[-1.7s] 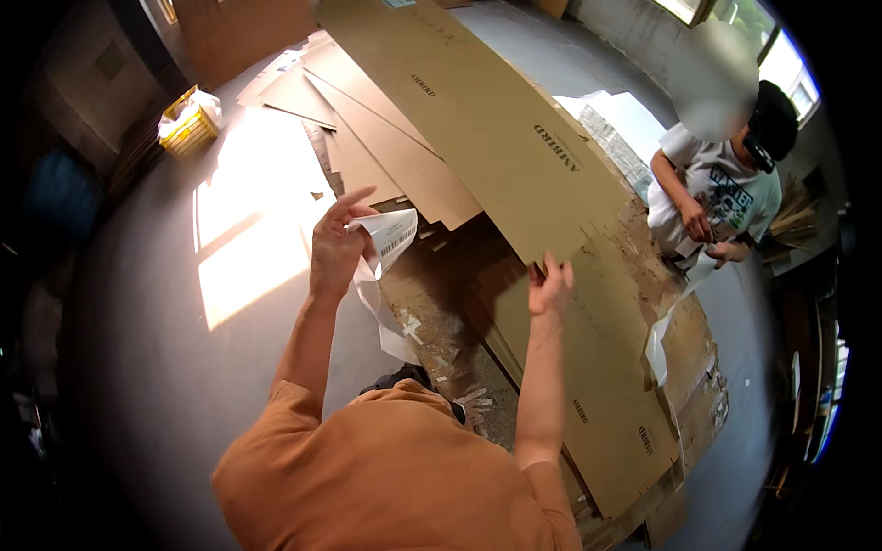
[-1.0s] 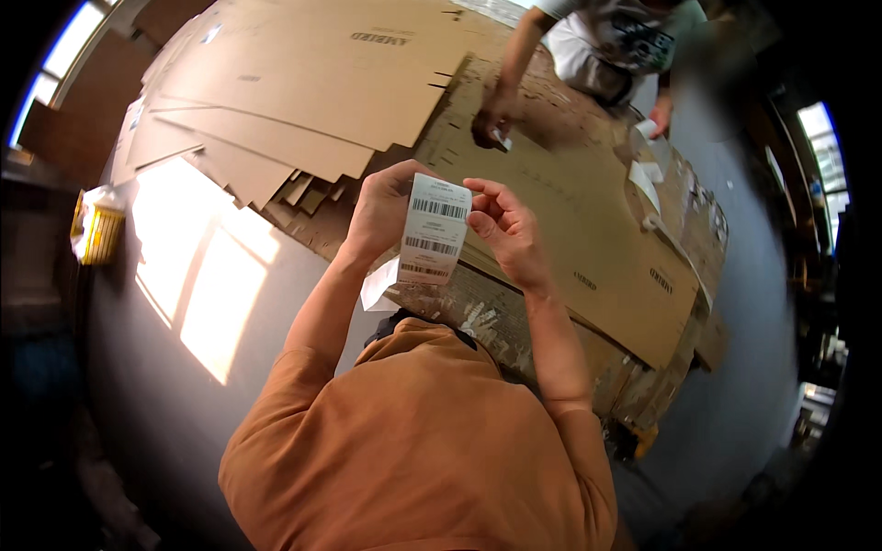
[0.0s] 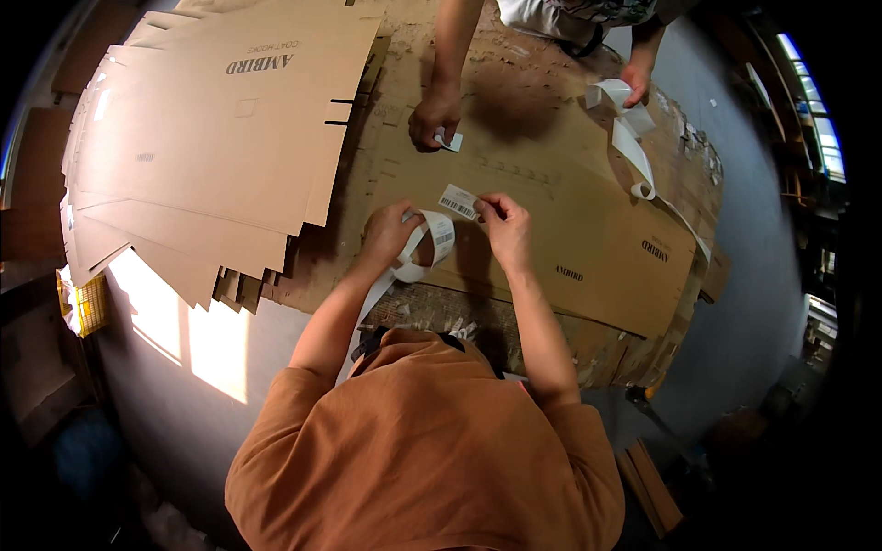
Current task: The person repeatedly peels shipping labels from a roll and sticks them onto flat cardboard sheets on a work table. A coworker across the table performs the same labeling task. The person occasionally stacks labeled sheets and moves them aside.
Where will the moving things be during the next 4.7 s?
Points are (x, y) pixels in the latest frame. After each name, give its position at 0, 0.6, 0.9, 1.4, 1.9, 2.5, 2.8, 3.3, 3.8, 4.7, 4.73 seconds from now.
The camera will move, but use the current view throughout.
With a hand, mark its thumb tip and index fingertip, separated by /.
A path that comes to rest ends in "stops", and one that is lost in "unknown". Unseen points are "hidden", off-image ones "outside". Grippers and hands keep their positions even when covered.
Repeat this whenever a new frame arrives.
long white label backing strip: (430, 234) (423, 233) (423, 230) (444, 214) (440, 237) (489, 327) (492, 350) (477, 324) (450, 299) (442, 269) (442, 269)
white barcode label: (459, 202) (445, 168) (441, 157) (440, 153) (466, 154) (466, 154) (466, 154) (466, 154) (466, 154) hidden hidden
white barcode label: hidden hidden hidden hidden hidden (511, 338) (518, 360) (527, 365) (539, 293) (444, 151) (440, 151)
left hand: (417, 219)/(413, 213) (416, 217)/(412, 213) (417, 217)/(413, 213) (441, 190)/(436, 182) (435, 210)/(430, 205) (488, 301)/(502, 291) (497, 321)/(499, 316) (479, 309)/(473, 300) (437, 289)/(443, 279) (428, 260)/(430, 255) (429, 259)/(430, 253)
right hand: (480, 203)/(480, 203) (461, 169)/(461, 172) (457, 157)/(459, 159) (454, 156)/(462, 156) (459, 183)/(462, 176) (512, 311)/(515, 291) (522, 335)/(524, 323) (536, 329)/(537, 326) (547, 274)/(545, 273) (453, 150)/(453, 151) (452, 150)/(452, 151)

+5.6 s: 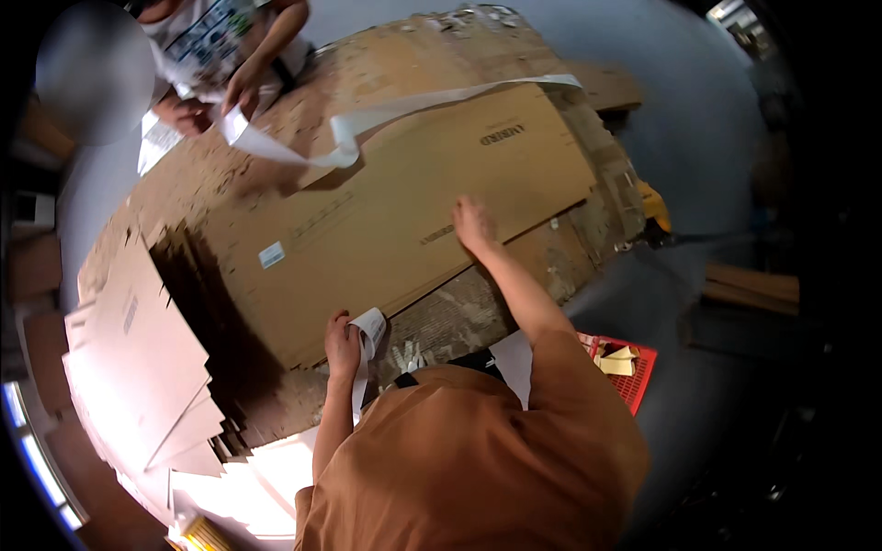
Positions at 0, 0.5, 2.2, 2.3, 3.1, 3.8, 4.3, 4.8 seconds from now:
long white label backing strip: (368, 331) (377, 314) (345, 297) (341, 298) (233, 461) (246, 455) (285, 361) (303, 327)
flat AMBIRD cardboard sheet: (400, 207) (411, 199) (403, 194) (407, 193) (165, 271) (148, 381) (138, 379) (138, 379)
white barcode label: hidden hidden hidden hidden hidden hidden (272, 336) (298, 308)
left hand: (353, 325)/(352, 318) (363, 319)/(360, 319) (349, 301)/(360, 290) (344, 299)/(353, 290) (210, 475)/(197, 454) (235, 455)/(220, 449) (264, 345)/(264, 339) (288, 311)/(288, 304)
right hand: (455, 211)/(464, 203) (574, 187)/(590, 179) (634, 126)/(630, 129) (648, 127)/(643, 129) (389, 209)/(383, 194) (194, 359)/(202, 341) (276, 337)/(266, 317) (303, 298)/(301, 294)

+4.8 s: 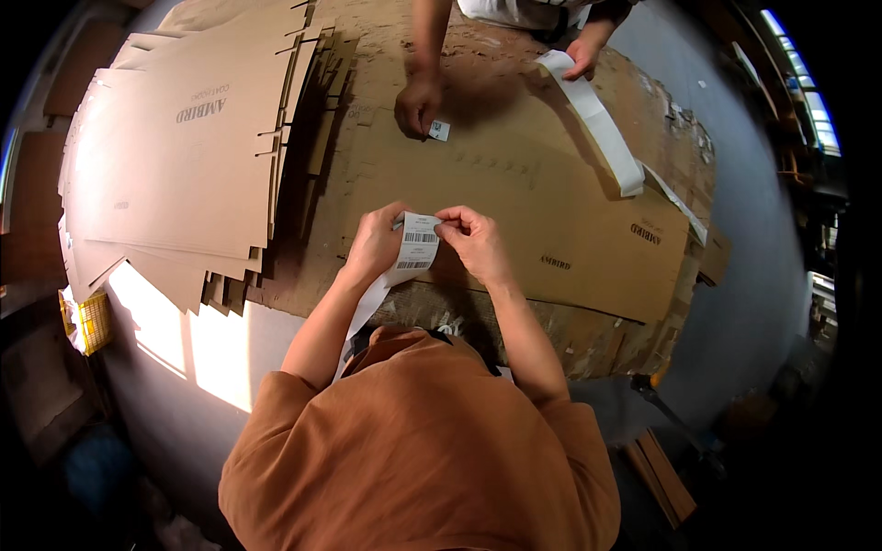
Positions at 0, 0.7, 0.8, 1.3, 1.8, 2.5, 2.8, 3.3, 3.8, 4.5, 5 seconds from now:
long white label backing strip: (415, 248) (415, 221) (417, 217) (416, 214) (417, 214) (416, 214) (419, 212) (417, 212) (419, 214) (444, 279) (458, 261)
flat AMBIRD cardboard sheet: (524, 214) (524, 214) (524, 214) (524, 214) (524, 214) (524, 214) (524, 214) (524, 214) (524, 214) (549, 213) (534, 216)
white barcode label: (422, 229) (434, 167) (429, 162) (434, 183) (438, 174) (429, 155) (429, 155) (427, 153) (422, 151) (415, 148) (419, 130)
left hand: (413, 225)/(414, 217) (395, 210)/(395, 206) (396, 207)/(396, 203) (397, 206)/(396, 202) (396, 204)/(395, 200) (397, 205)/(395, 201) (399, 204)/(396, 201) (398, 203)/(396, 199) (398, 204)/(395, 201) (429, 271)/(428, 264) (439, 266)/(435, 260)
right hand: (439, 227)/(437, 221) (453, 163)/(452, 164) (447, 158)/(446, 159) (448, 177)/(448, 179) (453, 168)/(452, 171) (445, 149)/(446, 151) (445, 148)/(446, 150) (444, 147)/(453, 142) (424, 172)/(438, 142) (640, 295)/(654, 300) (646, 301)/(653, 306)

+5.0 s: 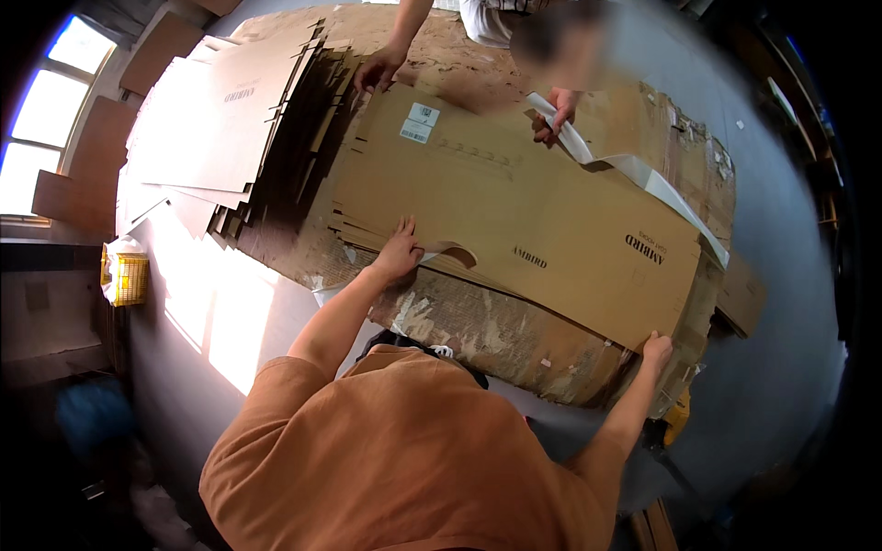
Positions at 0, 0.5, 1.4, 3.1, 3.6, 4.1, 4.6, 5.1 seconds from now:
long white label backing strip: (441, 253) (438, 258) (315, 273) (381, 218) (398, 231) (386, 234) (360, 230) (377, 211)
flat AMBIRD cardboard sheet: (517, 214) (514, 208) (238, 128) (196, 137) stops
white barcode label: (415, 131) (417, 118) (130, 96) hidden hidden hidden hidden hidden
white barcode label: hidden hidden hidden hidden hidden hidden (359, 221) (383, 195)
left hand: (420, 253)/(419, 249) (418, 248)/(420, 243) (295, 267)/(288, 249) (366, 207)/(373, 201) (376, 221)/(387, 212) (368, 221)/(384, 209) (356, 218)/(361, 204) (381, 196)/(381, 193)
right hand: (655, 332)/(663, 340) (662, 340)/(667, 344) (374, 181)/(382, 175) (338, 138)/(355, 93) unknown

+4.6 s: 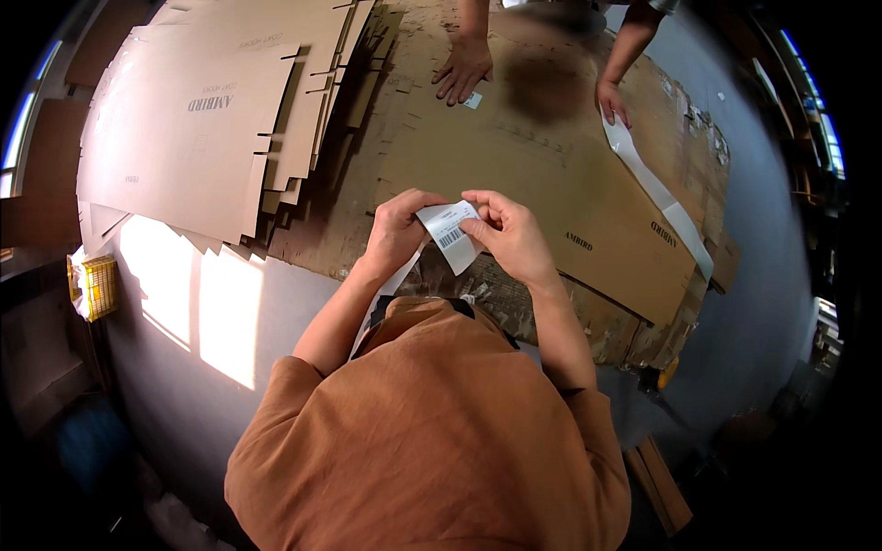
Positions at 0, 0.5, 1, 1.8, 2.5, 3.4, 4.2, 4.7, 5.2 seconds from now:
long white label backing strip: (449, 234) (443, 203) (447, 171) (422, 210) (488, 240) (479, 236) (360, 262) (239, 383) (252, 385)
flat AMBIRD cardboard sheet: (544, 196) (544, 196) (544, 196) (544, 196) (562, 197) (572, 205) (472, 123) (193, 90) (193, 90)
white barcode label: (446, 225) (458, 204) (457, 135) (455, 133) (444, 108) (459, 111) outside (104, 108) (104, 108)
left hand: (435, 219)/(443, 203) (448, 187)/(443, 182) (441, 160)/(441, 155) (453, 155)/(447, 154) (473, 238)/(474, 232) (477, 244)/(472, 251) (348, 272)/(362, 264) (246, 386)/(254, 382) (241, 405)/(236, 389)
right hand: (465, 223)/(468, 197) (490, 180)/(490, 175) (470, 121)/(471, 122) (461, 118)/(478, 117) (645, 301)/(660, 309) (689, 328)/(682, 326) (620, 342)/(617, 328) (348, 249)/(365, 203) (327, 362)/(320, 358)

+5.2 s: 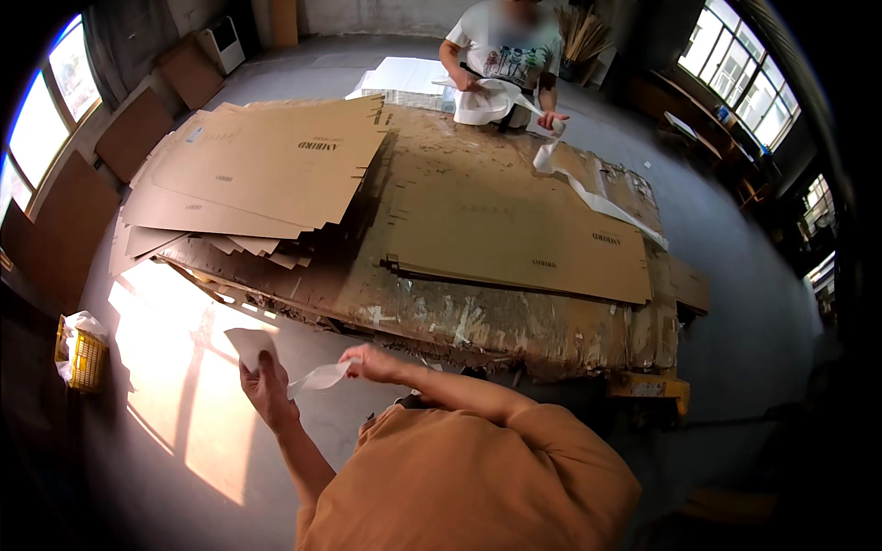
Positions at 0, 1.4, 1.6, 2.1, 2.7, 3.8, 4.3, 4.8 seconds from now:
long white label backing strip: (273, 365) (347, 396) (326, 397) (431, 382) (285, 439) (430, 313) (397, 311) (436, 377)
left hand: (267, 349)/(263, 342) (398, 387)/(371, 364) (344, 390)/(332, 367) (479, 405)/(448, 383) (308, 440)/(311, 436) (432, 381)/(420, 372) (307, 315)/(325, 296) (403, 396)/(405, 374)
right hand: (347, 372)/(340, 370) (343, 406)/(296, 380) (421, 427)/(380, 399) (445, 363)/(424, 349) (444, 395)/(440, 399) (453, 346)/(432, 337) (446, 455)/(428, 434) (461, 385)/(454, 372)

